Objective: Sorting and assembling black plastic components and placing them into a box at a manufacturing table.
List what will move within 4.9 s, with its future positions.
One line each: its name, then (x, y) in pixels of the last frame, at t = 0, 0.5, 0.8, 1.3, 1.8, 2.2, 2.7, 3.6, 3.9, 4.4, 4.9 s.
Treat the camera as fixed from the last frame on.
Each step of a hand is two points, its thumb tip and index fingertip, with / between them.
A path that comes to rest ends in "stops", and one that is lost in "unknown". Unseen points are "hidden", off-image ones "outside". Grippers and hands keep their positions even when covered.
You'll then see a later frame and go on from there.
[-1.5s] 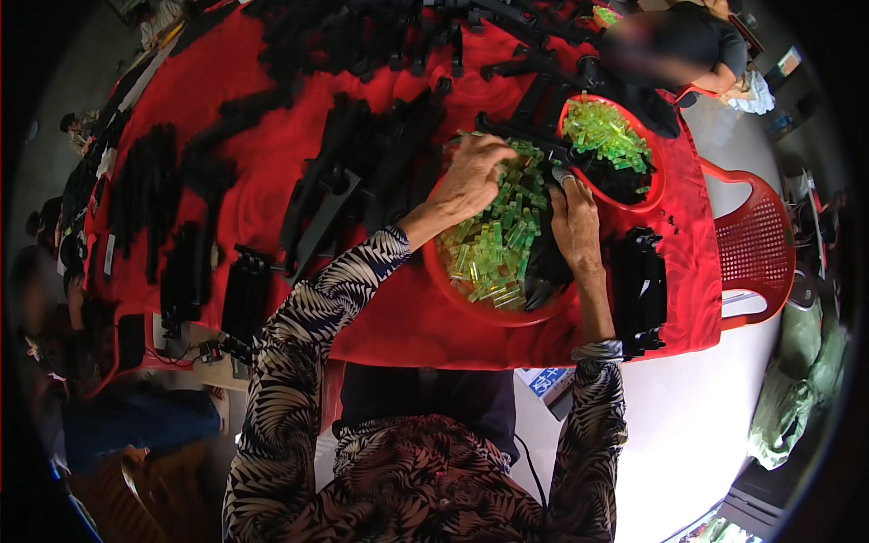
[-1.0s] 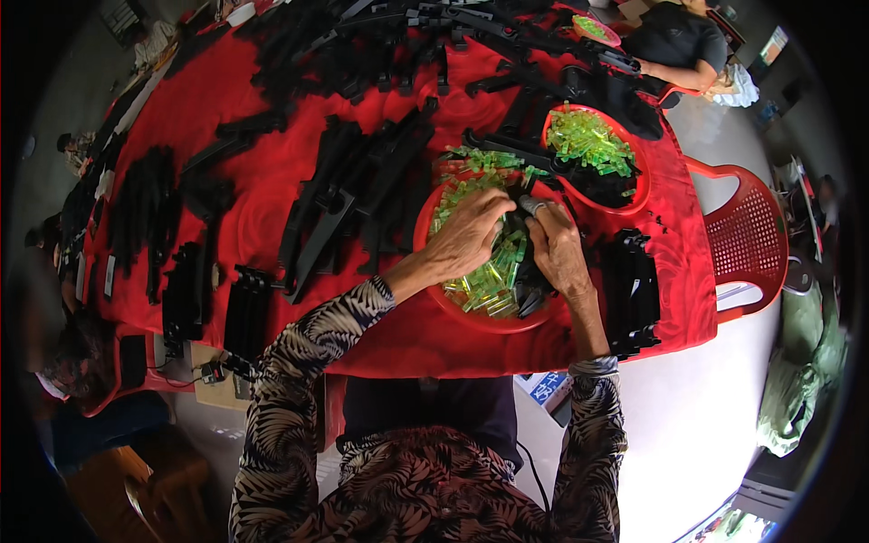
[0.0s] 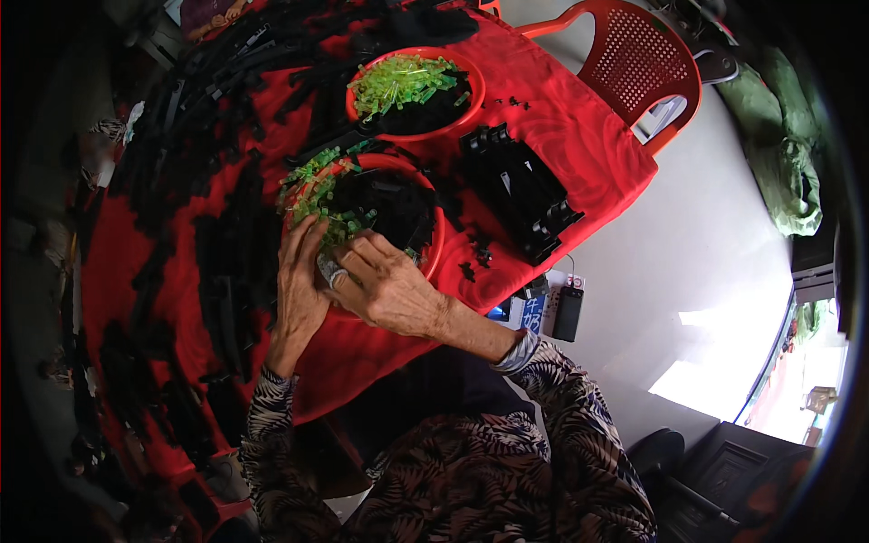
left hand: (323, 259)/(322, 221) (369, 365)/(372, 346) (392, 383)/(391, 362) (426, 345)/(437, 327) (482, 241)/(492, 225) (503, 213)/(502, 201) (501, 226)/(485, 212) (534, 335)/(541, 311) (439, 441)/(440, 428) (398, 437)/(403, 433) (388, 408)/(401, 405)
right hand: (347, 298)/(344, 281) (394, 410)/(386, 390) (429, 370)/(430, 335) (595, 204)/(606, 181) (601, 194)/(586, 180) (589, 172)/(586, 156) (538, 184)/(536, 172) (641, 213)/(629, 194) (533, 397)/(518, 381) (539, 358)/(533, 354) (540, 337)/(537, 334)

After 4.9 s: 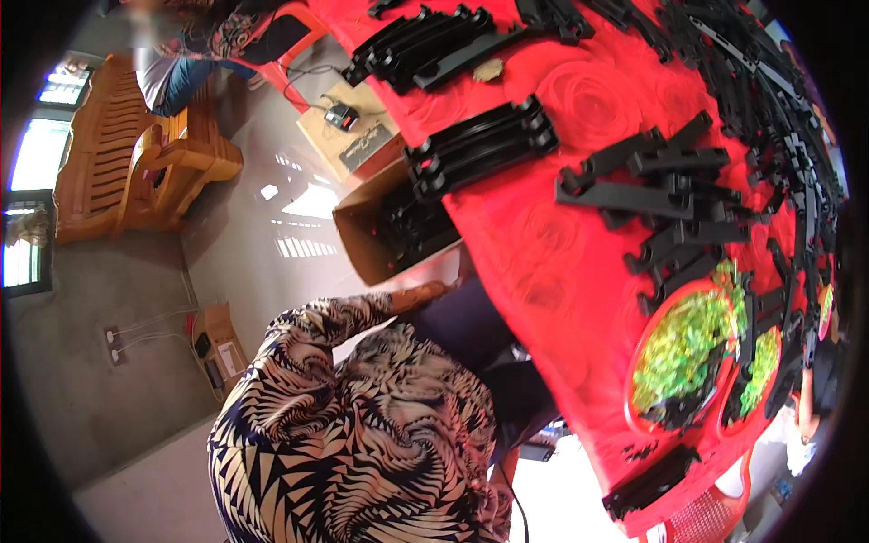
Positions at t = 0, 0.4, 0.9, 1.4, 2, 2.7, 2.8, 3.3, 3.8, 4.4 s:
left hand: (457, 280)/(459, 292) (480, 288)/(477, 295) (512, 269)/(506, 270) (456, 267)/(455, 274) (481, 301)/(483, 275) (486, 319)/(493, 295) (475, 309)/(478, 292) (459, 213)/(422, 139) (462, 215)/(426, 141) (456, 208)/(407, 146)
right hand: (529, 437)/(529, 430) (573, 373)/(571, 369) (560, 403)/(560, 398) (551, 420)/(554, 415) (546, 428)/(549, 428) (540, 372)/(544, 363) (534, 367)/(538, 360) (541, 374)/(545, 366) stops

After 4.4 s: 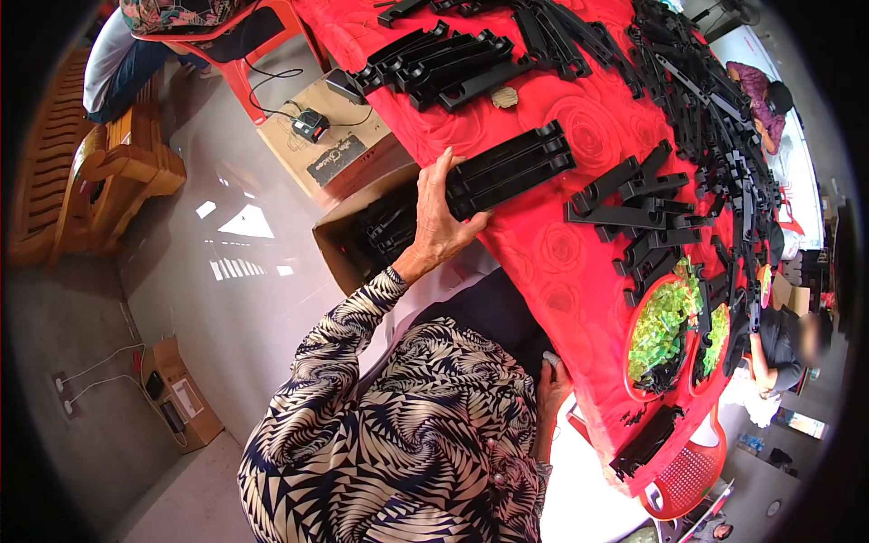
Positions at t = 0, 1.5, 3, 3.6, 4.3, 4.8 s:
long black plastic piece: (498, 153) (503, 159) (508, 124) (613, 296) (605, 326) (596, 345)
left hand: (483, 210)/(450, 148) (492, 216)/(464, 155) (457, 160)/(455, 154) (545, 292)/(549, 284) (560, 344)/(562, 330) (570, 367)/(573, 332)
right hand: (544, 363)/(548, 355) (544, 362)/(547, 355) (544, 364)/(549, 356) (645, 368)/(661, 355) (598, 333)/(638, 334) (593, 342)/(626, 343)

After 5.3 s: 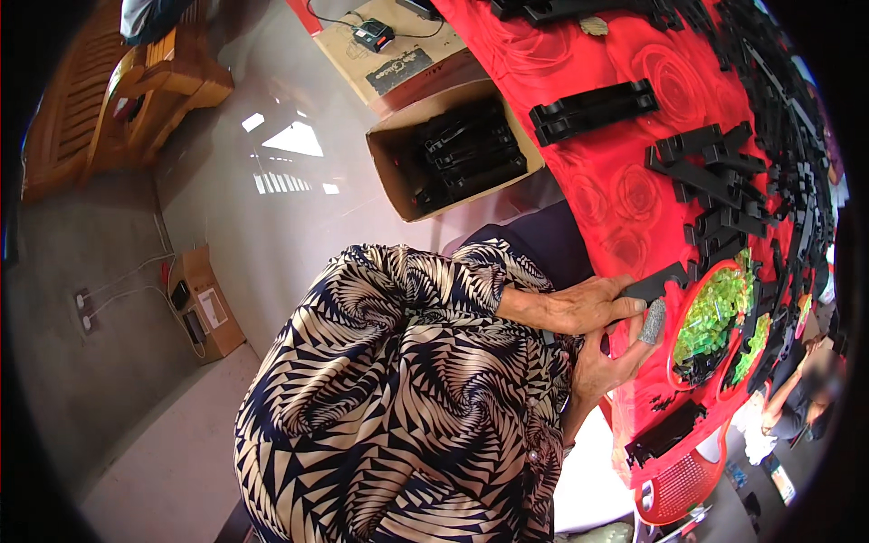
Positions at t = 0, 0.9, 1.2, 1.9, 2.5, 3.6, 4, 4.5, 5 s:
long black plastic piece: (638, 293) (615, 231) (535, 219) (471, 145) (464, 142) (461, 141) hidden hidden hidden
left hand: (644, 305)/(630, 306) (631, 194)/(639, 232) (529, 247)/(544, 225) (480, 149)/(479, 145) (474, 140)/(477, 136) (468, 145)/(470, 140) (471, 120)/(469, 114) (563, 143)/(541, 76) (568, 138)/(558, 90)
right hand: (607, 309)/(649, 303) (644, 326)/(675, 322) (632, 330)/(655, 319) (622, 322)/(632, 312) (612, 315)/(619, 306) (609, 324)/(615, 315) (608, 319)/(615, 311) (608, 320)/(615, 310) (608, 316)/(619, 305)

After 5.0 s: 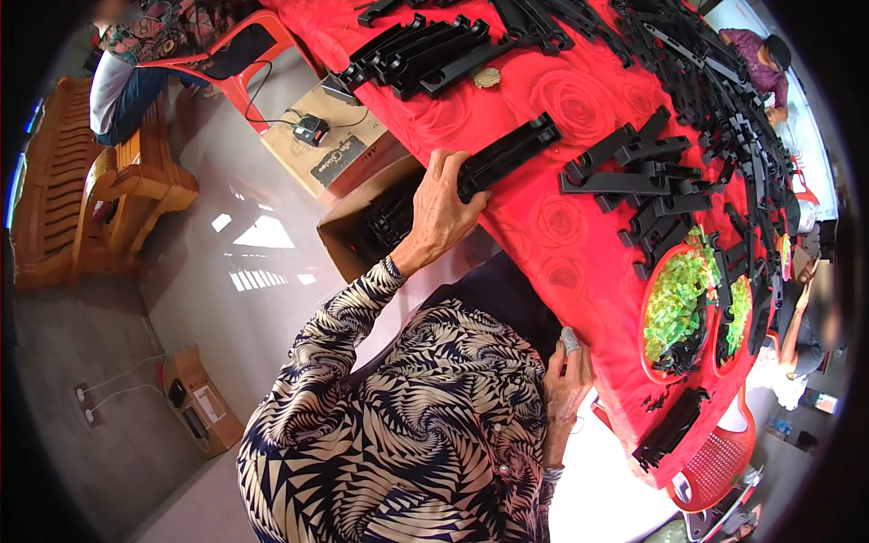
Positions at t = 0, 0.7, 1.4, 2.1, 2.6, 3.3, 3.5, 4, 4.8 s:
stack of black plastic pieces: (504, 156) (564, 208) (564, 209) (549, 246) (408, 249) (405, 245) (422, 245) stops
long black plastic piece: (464, 67) (464, 67) (464, 67) (464, 67) (464, 67) (464, 67) (464, 67) (464, 67) (474, 92)
left hand: (484, 197)/(466, 157) (507, 245)/(521, 199) (490, 237)/(499, 189) (513, 284)/(531, 241) (420, 262)/(412, 222) (408, 247)/(396, 223) (416, 247)/(401, 219) (430, 125)/(422, 108) (433, 119)/(421, 106)
right hand: (564, 343)/(570, 331) (543, 234)/(598, 202) (531, 224)/(573, 199) (550, 246)/(590, 222) (569, 283)/(609, 261) (559, 309)/(564, 294) (554, 308)/(561, 294) (541, 310)/(544, 300) (533, 311)/(538, 303)

